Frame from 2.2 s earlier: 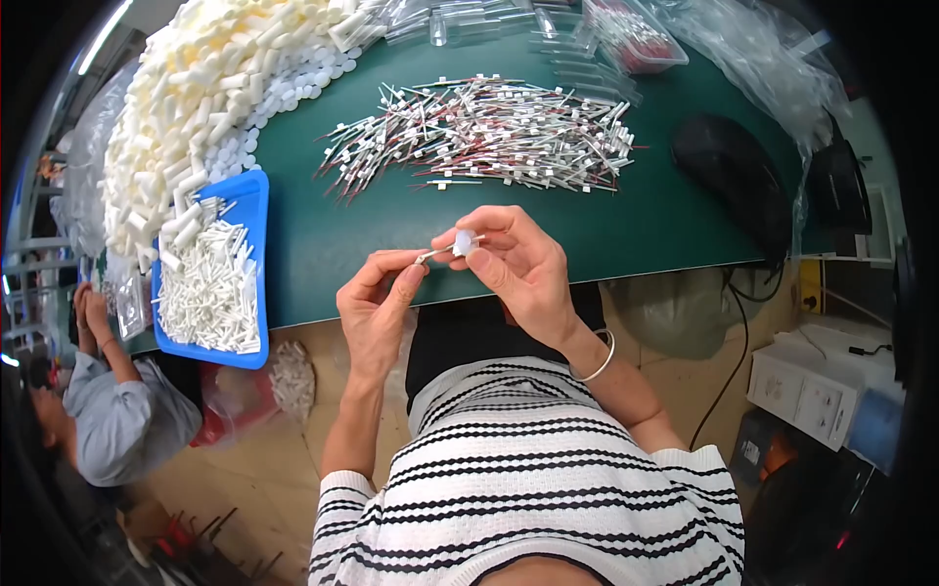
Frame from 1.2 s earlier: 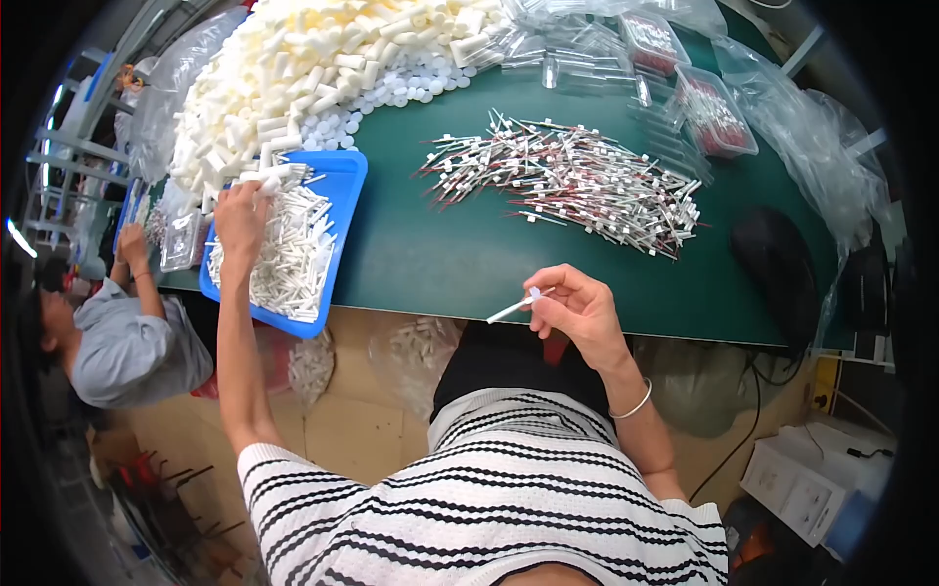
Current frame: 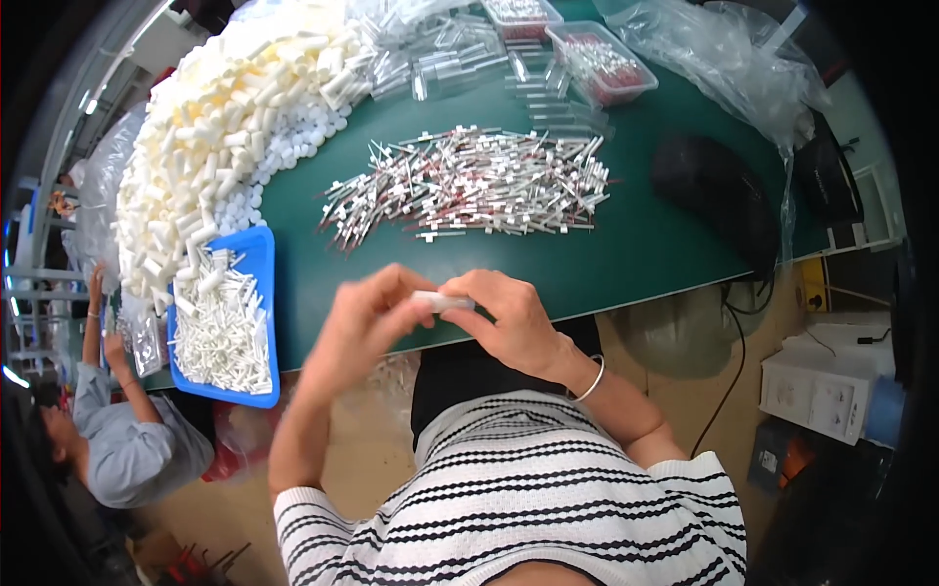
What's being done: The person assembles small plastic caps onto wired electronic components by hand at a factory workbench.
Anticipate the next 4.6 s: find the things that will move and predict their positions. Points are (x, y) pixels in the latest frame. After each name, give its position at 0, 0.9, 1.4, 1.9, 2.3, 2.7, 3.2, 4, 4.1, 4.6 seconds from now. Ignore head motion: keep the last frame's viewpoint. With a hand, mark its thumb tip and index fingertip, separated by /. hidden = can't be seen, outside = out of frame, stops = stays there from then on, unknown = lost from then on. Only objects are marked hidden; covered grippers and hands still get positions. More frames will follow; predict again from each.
small translucent round cap: (468, 303) (492, 297) (498, 294) (517, 296) (510, 312) (505, 326) (492, 360) (549, 322) stops
component with red and white wires: hidden hidden hidden hidden hidden (521, 324) (537, 321) (560, 318) (559, 317) hidden
white foam cylinder: (431, 302) (462, 296) (467, 288) (483, 291) (488, 301) (480, 331) (484, 365) (546, 345) stops
clear plastic tube: hidden hidden (349, 180) (343, 180) (459, 304) (467, 334) (481, 367) (546, 347) stops
left hand: (416, 286)/(421, 287) (318, 154)/(337, 128) (350, 184)/(349, 170) (348, 185)/(337, 169) (463, 319)/(476, 293) (466, 345)/(473, 321) (482, 361)/(482, 362) (539, 323)/(556, 325) (538, 323)/(556, 324) (531, 322)/(540, 325)
right hand: (454, 313)/(451, 293) (475, 308)/(474, 290) (481, 301)/(476, 280) (498, 302)/(489, 279) (509, 310)/(499, 287) (510, 339)/(504, 312) (503, 369)/(505, 357) (561, 328)/(542, 354) (560, 326)/(544, 353) (561, 325)/(534, 354)

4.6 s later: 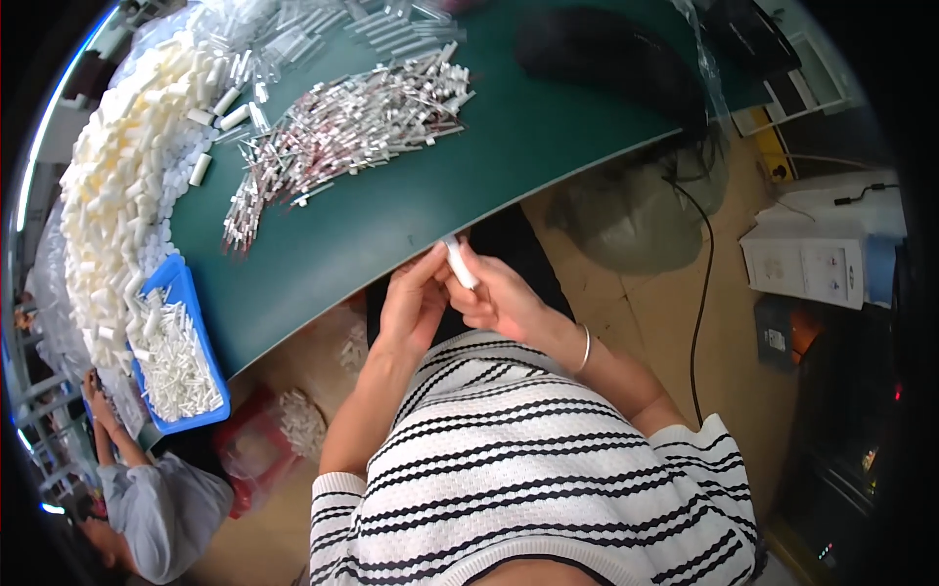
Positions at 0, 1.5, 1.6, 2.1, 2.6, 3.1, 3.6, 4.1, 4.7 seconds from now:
component with red and white wires: hidden (338, 232) (352, 236) (375, 249) (352, 273) (375, 268) (371, 275) (363, 273) (361, 298)
small translucent round cap: hidden hidden hidden (201, 209) (346, 263) (337, 266) (347, 275) (352, 274) (348, 296)
left hand: (438, 247)/(451, 247) (240, 317)/(243, 311) (181, 272)/(182, 266) (198, 217)/(198, 208) (328, 269)/(346, 245) (324, 275)/(330, 247) (349, 289)/(340, 252) (357, 291)/(344, 266) (271, 296)/(265, 276)
right hand: (471, 240)/(450, 280) (357, 223)/(351, 221) (367, 229)/(364, 227) (378, 253)/(378, 261) (362, 276)/(363, 277) (387, 268)/(395, 268) (385, 276)/(399, 277) (374, 272)/(370, 268) (351, 278)/(340, 286)

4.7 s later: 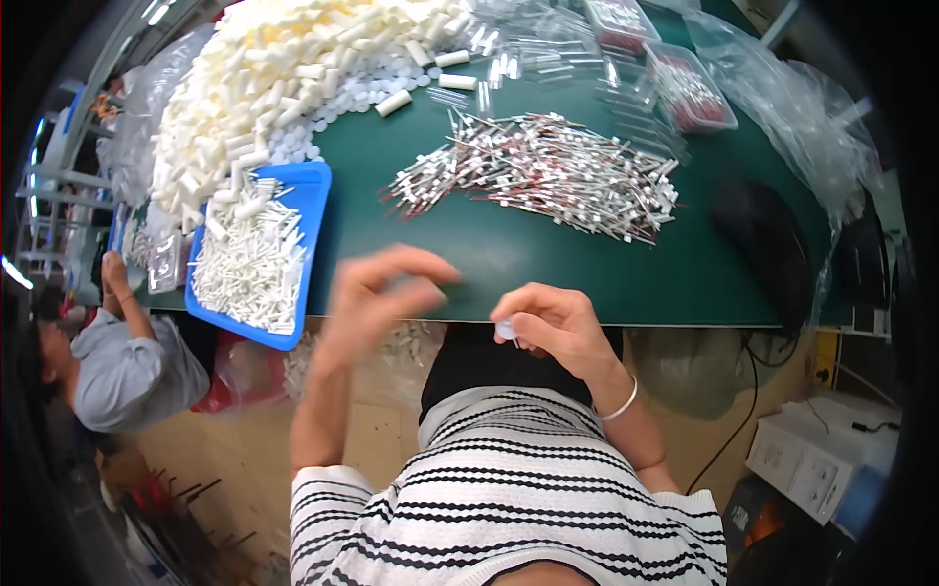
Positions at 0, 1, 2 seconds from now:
component with red and white wires: (515, 338) (533, 269) (567, 264)
small translucent round cap: (505, 330) (550, 259) (575, 261)
thin white sleeve tube: hidden (497, 282) (538, 268)
left hand: (423, 283)/(428, 261) (486, 296)/(492, 280) (412, 150)/(415, 141)
right hand: (518, 317)/(499, 316) (555, 272)/(540, 238) (561, 277)/(559, 252)

